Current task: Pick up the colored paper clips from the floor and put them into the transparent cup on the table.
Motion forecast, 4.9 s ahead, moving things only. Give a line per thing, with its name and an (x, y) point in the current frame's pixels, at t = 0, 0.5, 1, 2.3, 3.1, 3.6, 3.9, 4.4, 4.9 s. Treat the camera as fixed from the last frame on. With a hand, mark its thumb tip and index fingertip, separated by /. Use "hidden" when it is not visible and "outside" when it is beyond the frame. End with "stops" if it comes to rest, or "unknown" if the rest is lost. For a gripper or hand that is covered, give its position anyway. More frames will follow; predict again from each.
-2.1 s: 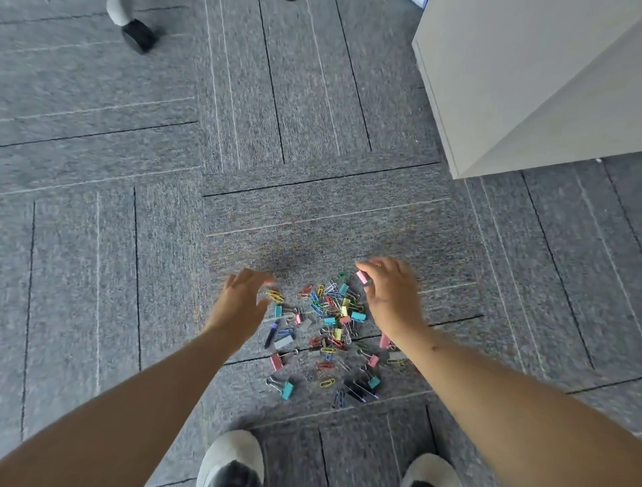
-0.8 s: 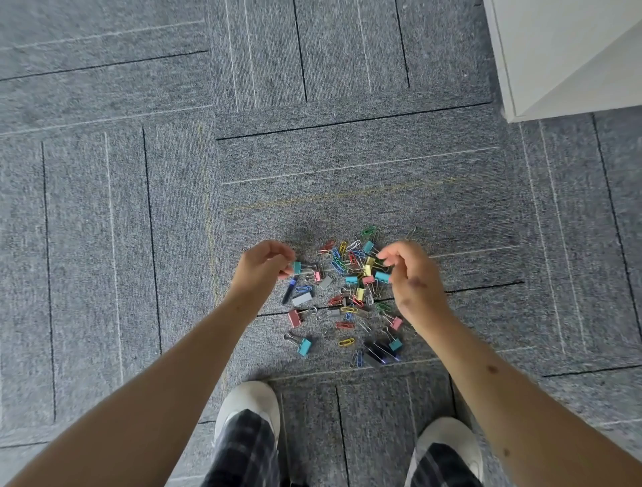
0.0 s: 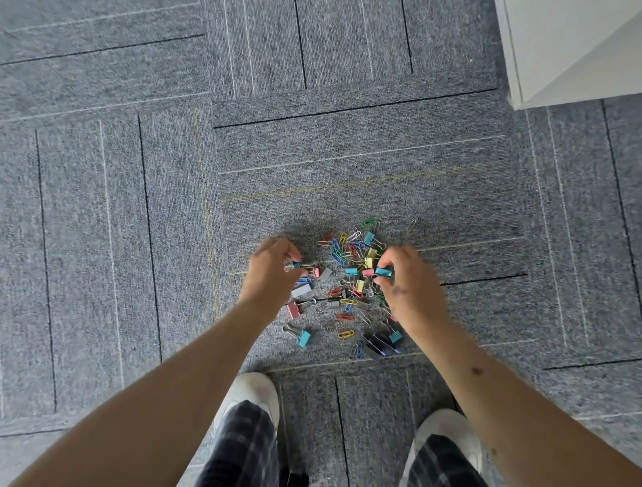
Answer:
handful of small binder clips and staples: (296, 264) (307, 263) (313, 265) (310, 267) (257, 267) (258, 268) (256, 270) (247, 269) (282, 266)
handful of teal and yellow binder clips: (383, 272) (383, 268) (397, 267) (372, 266) (381, 262) (377, 257) (375, 257) (376, 260) (379, 263)
left hand: (301, 269)/(298, 258) (316, 264)/(322, 256) (331, 267)/(326, 265) (323, 270)/(323, 262) (268, 276)/(260, 263) (265, 268)/(261, 265) (267, 269)/(260, 264) (269, 267)/(263, 263) (301, 270)/(303, 268)
right hand: (378, 274)/(383, 267) (374, 272)/(373, 265) (382, 270)/(379, 269) (363, 268)/(368, 258) (365, 257)/(363, 254) (386, 253)/(376, 254) (365, 261)/(373, 250) (362, 259)/(374, 253) (360, 265)/(372, 255)

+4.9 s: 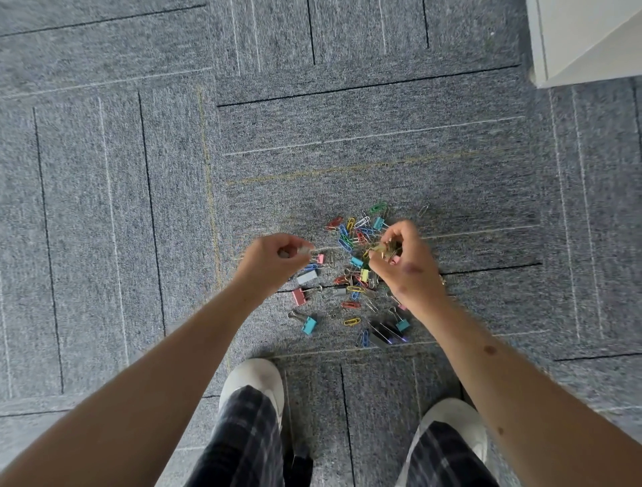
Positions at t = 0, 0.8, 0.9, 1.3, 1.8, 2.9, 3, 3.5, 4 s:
handful of small binder clips and staples: (288, 252) (295, 268) (296, 270) (301, 273) (300, 271) (294, 257) (292, 257) (295, 255) (296, 254)
handful of teal and yellow binder clips: (388, 250) (398, 263) (387, 268) (368, 274) (379, 271) (386, 275) (385, 275) (388, 268) (379, 254)
left hand: (308, 256)/(309, 254) (312, 271)/(310, 271) (313, 276)/(307, 270) (315, 279)/(307, 268) (309, 269)/(307, 262) (305, 259)/(301, 253) (307, 259)/(303, 257) (323, 260)/(315, 263) (317, 259)/(317, 252)
right hand: (369, 251)/(381, 242) (378, 262)/(380, 268) (367, 269)/(375, 267) (359, 279)/(367, 266) (362, 269)/(368, 267) (373, 260)/(371, 265) (370, 255)/(377, 267) (376, 260)/(367, 257) (360, 249)/(363, 253)

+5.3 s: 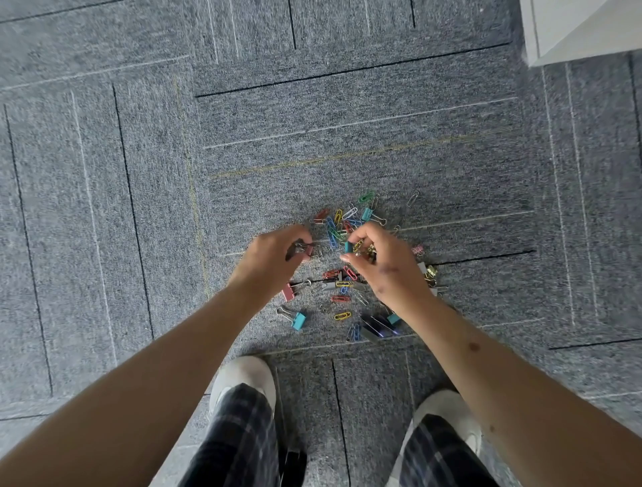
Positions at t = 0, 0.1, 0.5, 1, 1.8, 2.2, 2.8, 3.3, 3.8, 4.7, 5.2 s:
handful of small binder clips and staples: (299, 248) (301, 247) (303, 251) (280, 204) hidden hidden hidden hidden hidden hidden hidden
handful of teal and yellow binder clips: (359, 249) (364, 249) (376, 246) (423, 205) hidden hidden hidden hidden hidden hidden hidden
left hand: (304, 248)/(311, 239) (304, 248)/(313, 238) (307, 251)/(310, 246) (314, 207)/(311, 202) unknown
right hand: (343, 254)/(351, 242) (347, 255)/(355, 244) (360, 247)/(369, 241) (400, 203)/(412, 192) unknown

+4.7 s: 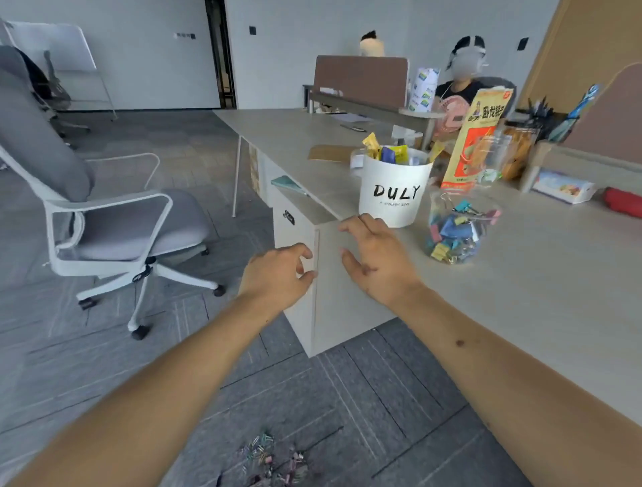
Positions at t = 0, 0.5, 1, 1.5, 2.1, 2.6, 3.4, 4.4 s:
handful of blue, pink and teal clips: hidden hidden hidden (222, 475) (222, 481) (217, 484) outside (229, 486)
handful of pink, black and teal clips: hidden hidden (287, 458) (292, 462) (275, 462) (276, 460) (269, 462) (273, 471)
left hand: (317, 265)/(314, 251) (254, 383)/(257, 371) (227, 459)/(229, 445) (227, 475)/(222, 470) (225, 485)/(226, 471) (220, 483)/(226, 472) outside (231, 486)/(235, 480)
right hand: (345, 249)/(343, 229) (292, 371)/(295, 356) (295, 448)/(292, 442) (293, 470)/(294, 460) (273, 471)/(276, 464) (273, 467)/(272, 460) (266, 465)/(267, 459) (271, 473)/(270, 475)

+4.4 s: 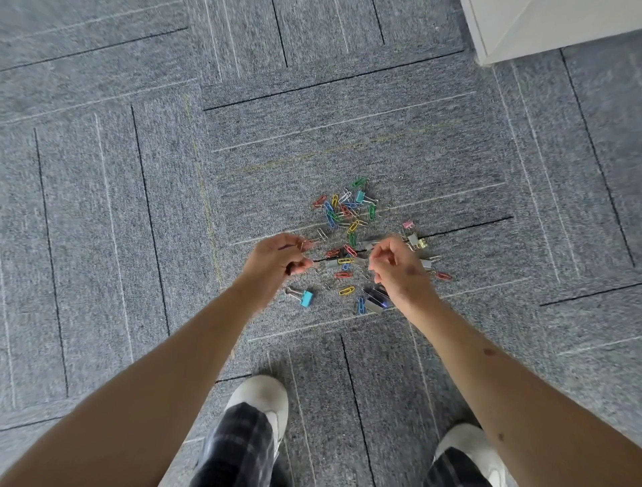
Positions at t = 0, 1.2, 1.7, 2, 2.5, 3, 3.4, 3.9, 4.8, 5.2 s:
handful of blue, pink and teal clips: (298, 257) (307, 279) (316, 268) (313, 261) (307, 255) (318, 255) (325, 253) (325, 256) (326, 265) (335, 276)
handful of pink, black and teal clips: (379, 259) (389, 249) (380, 246) (375, 249) (371, 248) (381, 243) (389, 245) (423, 243) (401, 288) (400, 287)
left hand: (302, 258)/(308, 251) (313, 289)/(313, 272) (323, 279)/(322, 264) (327, 267)/(327, 245) (322, 260)/(328, 256) (340, 263)/(334, 243) (340, 263)/(334, 246) (334, 260)/(332, 256) (344, 266)/(343, 265) (352, 276)/(351, 277)
right hand: (373, 259)/(372, 262) (376, 250)/(381, 242) (367, 251)/(375, 240) (371, 253)/(374, 242) (366, 247)/(372, 242) (377, 242)/(381, 239) (388, 249)/(382, 243) (409, 241)/(414, 244) (396, 293)/(398, 284) (388, 290)/(397, 279)

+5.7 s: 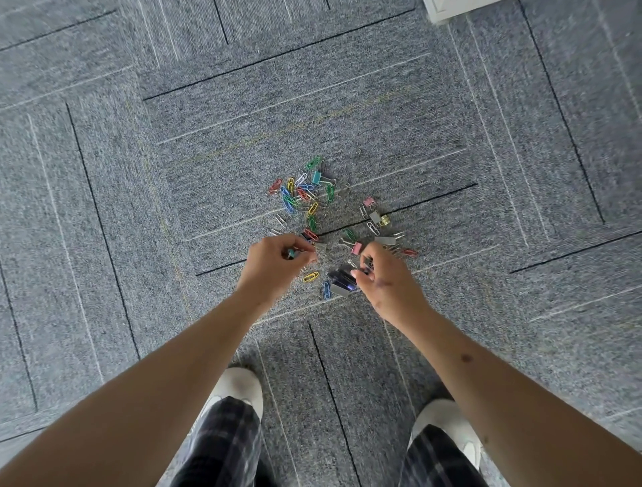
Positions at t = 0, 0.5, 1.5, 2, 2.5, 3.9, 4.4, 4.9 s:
handful of blue, pink and teal clips: (292, 253) (301, 246) (305, 248) (308, 253) (311, 247) hidden hidden hidden
handful of pink, black and teal clips: (367, 265) (388, 253) (400, 243) (392, 246) (388, 247) hidden hidden hidden
left hand: (314, 252)/(314, 252) (323, 248)/(320, 239) (324, 251)/(320, 244) (330, 257)/(324, 253) (333, 252)/(328, 249) unknown
right hand: (354, 267)/(361, 263) (375, 250)/(374, 254) (389, 249)/(394, 235) (380, 249)/(387, 237) (379, 252)/(384, 243) unknown

